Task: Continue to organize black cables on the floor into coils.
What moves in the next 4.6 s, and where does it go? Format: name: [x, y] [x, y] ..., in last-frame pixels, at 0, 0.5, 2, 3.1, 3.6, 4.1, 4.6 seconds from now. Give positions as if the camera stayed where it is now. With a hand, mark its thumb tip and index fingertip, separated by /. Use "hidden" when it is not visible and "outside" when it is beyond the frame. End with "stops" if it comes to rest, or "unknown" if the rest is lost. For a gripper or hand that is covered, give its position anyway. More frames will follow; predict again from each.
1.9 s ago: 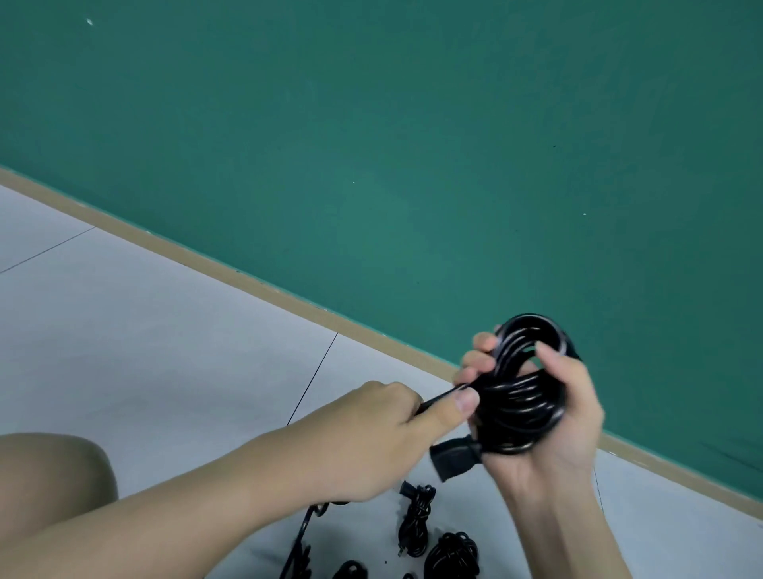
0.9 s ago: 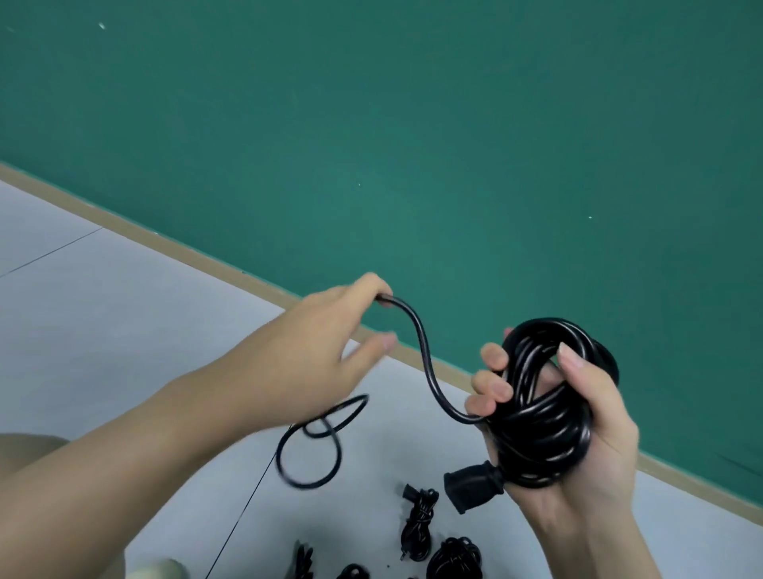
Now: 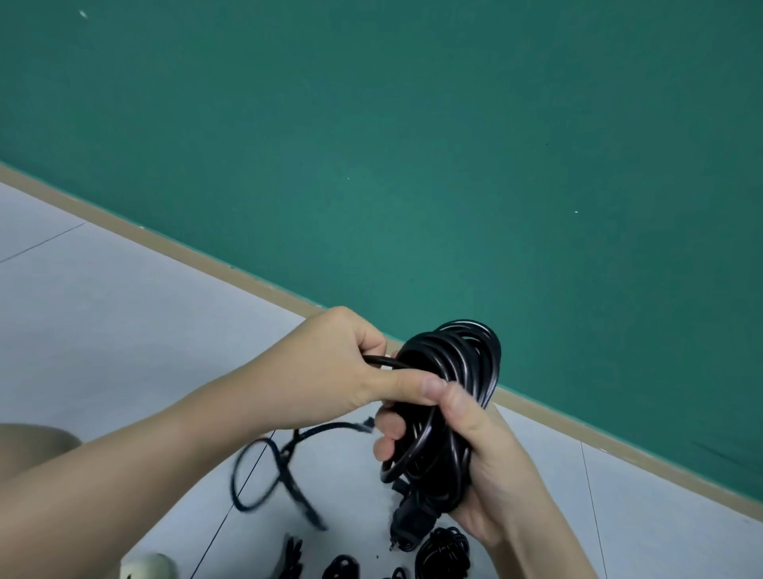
black extension cord: [439, 412] [476, 421] [456, 402] [566, 373] [609, 371] [577, 374] [540, 377]
left hand: [453, 391]/[358, 389] [423, 342]/[383, 366] [461, 427]/[383, 459] [455, 406]/[384, 420] [455, 435]/[380, 433] unknown
right hand: [426, 403]/[377, 392] [463, 404]/[412, 372] [441, 409]/[397, 377] [593, 341]/[550, 316] [627, 348]/[609, 335] unknown

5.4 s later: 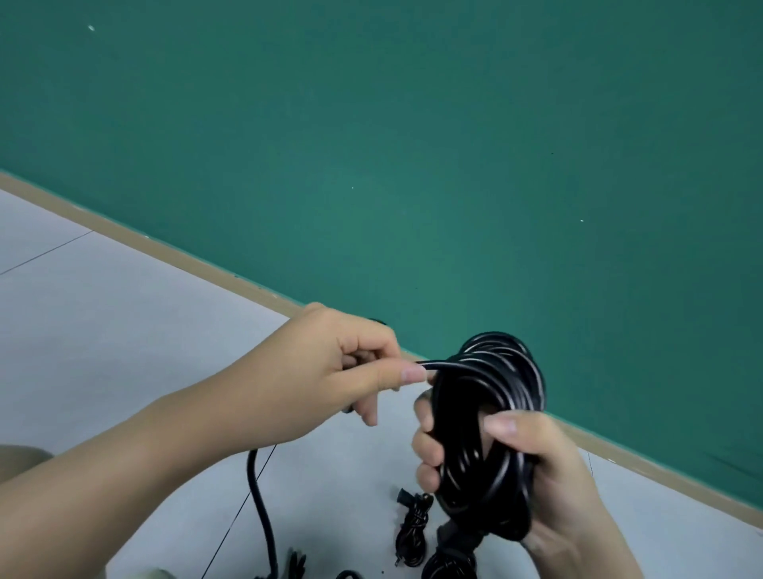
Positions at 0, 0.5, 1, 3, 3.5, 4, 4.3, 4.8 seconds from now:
black extension cord: [485, 436] [647, 429] [594, 404] hidden hidden hidden [561, 393] [431, 470]
left hand: [427, 373]/[393, 393] [431, 376]/[369, 398] [461, 429]/[386, 496] unknown

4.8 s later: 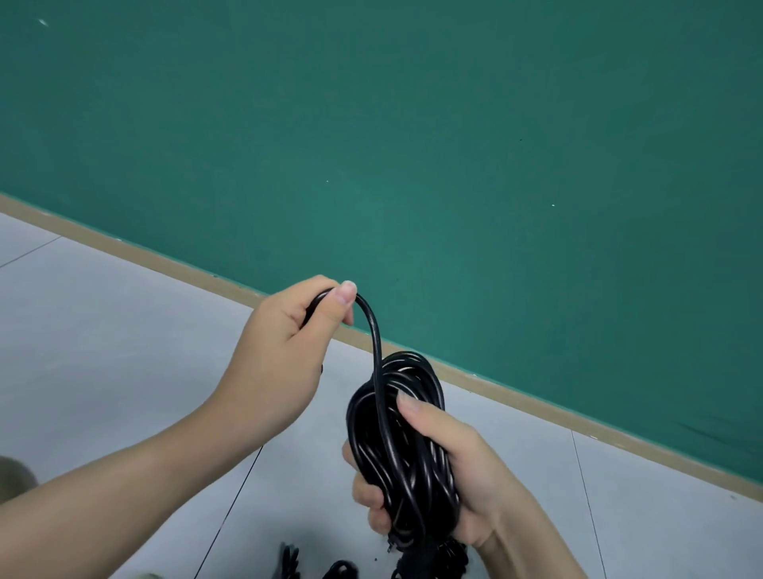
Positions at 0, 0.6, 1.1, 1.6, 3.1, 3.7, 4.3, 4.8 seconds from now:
black extension cord: [403, 451] [469, 410] [524, 377] [414, 447] [551, 369] [567, 389] [510, 389] [515, 408]
left hand: [347, 286]/[343, 328] [420, 458]/[403, 480] [400, 420]/[379, 442] [434, 393]/[352, 385] [326, 347]/[341, 338] [275, 366]/[310, 359] [367, 384]/[415, 366] [419, 400]/[392, 392]
right hand: [378, 413]/[352, 448] [461, 343]/[423, 365] [504, 333]/[495, 352] [410, 419]/[357, 417] [552, 329]/[557, 356] [563, 342]/[569, 370] [507, 344]/[486, 357] [513, 375]/[476, 371]

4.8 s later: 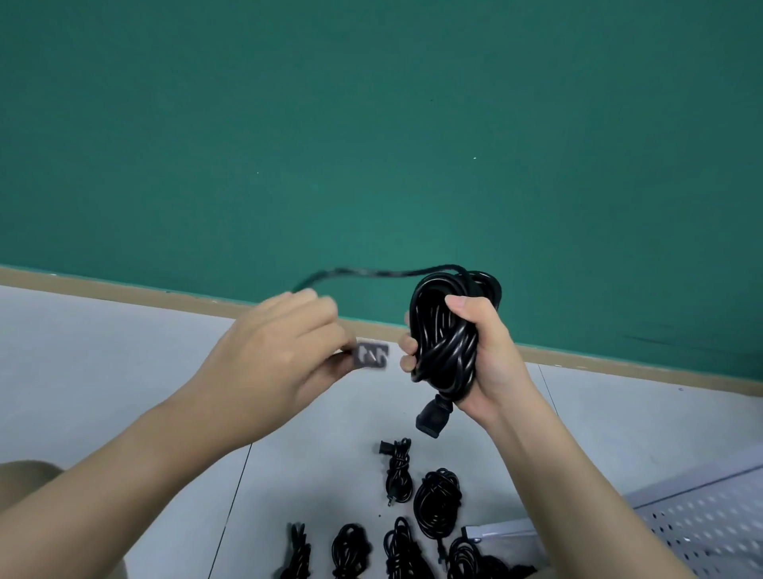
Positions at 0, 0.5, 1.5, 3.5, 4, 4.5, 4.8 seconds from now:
black extension cord: [446, 334] [429, 369] [427, 400] [286, 429] [407, 335] [382, 347] [357, 339]
left hand: [359, 344]/[338, 345] [348, 290]/[373, 304] [389, 349]/[353, 377] [333, 383]/[309, 392] [353, 317]/[330, 350] [363, 361]/[313, 384] [358, 372]/[309, 376]
right hand: [438, 305]/[414, 314] [422, 357]/[375, 360] [424, 420]/[354, 416] unknown

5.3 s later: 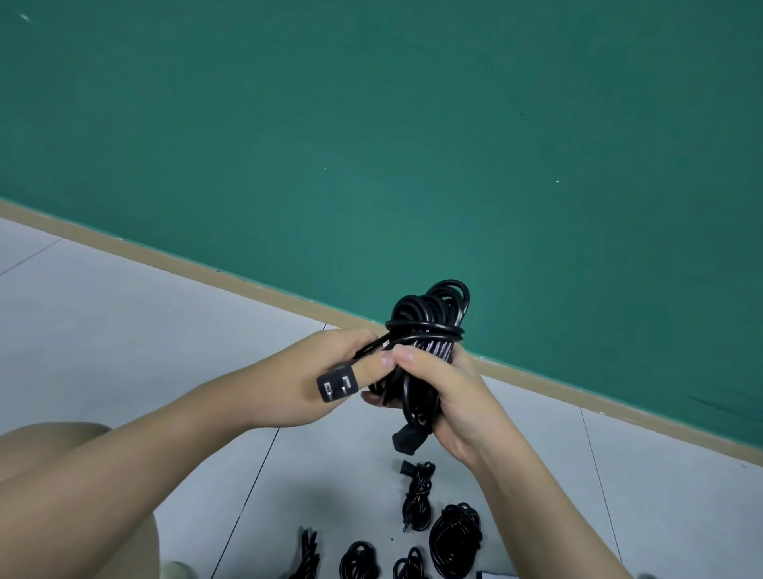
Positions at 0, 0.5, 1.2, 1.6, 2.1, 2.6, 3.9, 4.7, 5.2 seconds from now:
black extension cord: [423, 346] [437, 355] [414, 356] [398, 358] [391, 365] [435, 347] [476, 352] [461, 350] [471, 348]
left hand: [397, 353]/[373, 380] [427, 363]/[375, 380] [396, 391]/[360, 407] [384, 382]/[352, 408] [336, 376]/[334, 389] [361, 273]/[363, 284] [311, 236]/[365, 253] [408, 316]/[387, 342] [400, 326]/[386, 355]
right hand: [385, 356]/[379, 346] [409, 347]/[400, 345] [382, 373]/[400, 351] [376, 390]/[385, 364] [372, 390]/[388, 367] [412, 368]/[429, 355] [437, 364]/[460, 357] [416, 363]/[435, 348] [433, 358]/[437, 356]

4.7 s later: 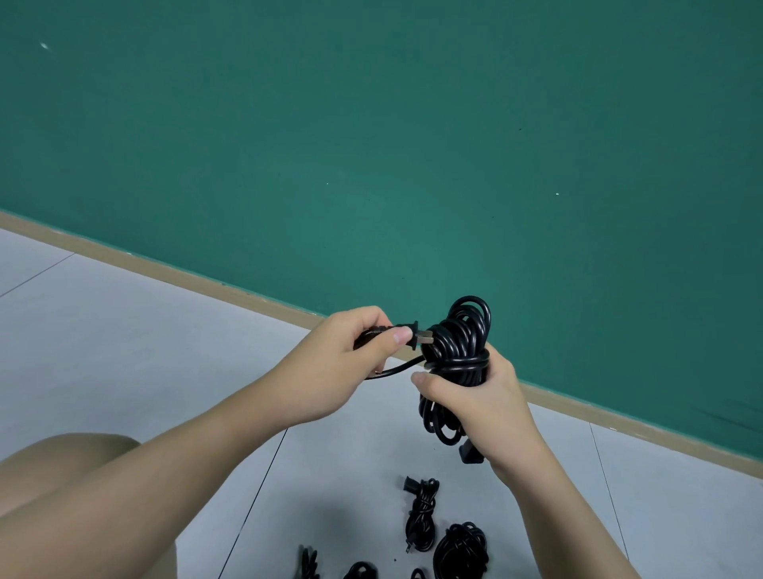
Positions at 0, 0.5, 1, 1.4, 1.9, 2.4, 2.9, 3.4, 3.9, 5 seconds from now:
black extension cord: [458, 363] [468, 361] [473, 364] [474, 370] [437, 374] [383, 434] [326, 507] [455, 389] [463, 373] [457, 371]
left hand: [404, 329]/[383, 356] [396, 339]/[383, 368] [401, 336]/[385, 360] [398, 356]/[379, 391] [401, 356]/[393, 393] [390, 346]/[377, 372] [424, 400]/[404, 411] [410, 363]/[389, 383] [408, 361]/[392, 405] [391, 291]/[387, 325]
right hand: [413, 376]/[432, 361] [429, 371]/[435, 369] [438, 382]/[435, 370] [444, 361]/[445, 355] [410, 377]/[419, 377] [359, 466]/[373, 439] outside/[333, 520] [440, 400]/[414, 385] [459, 352]/[419, 362] [471, 336]/[400, 344]

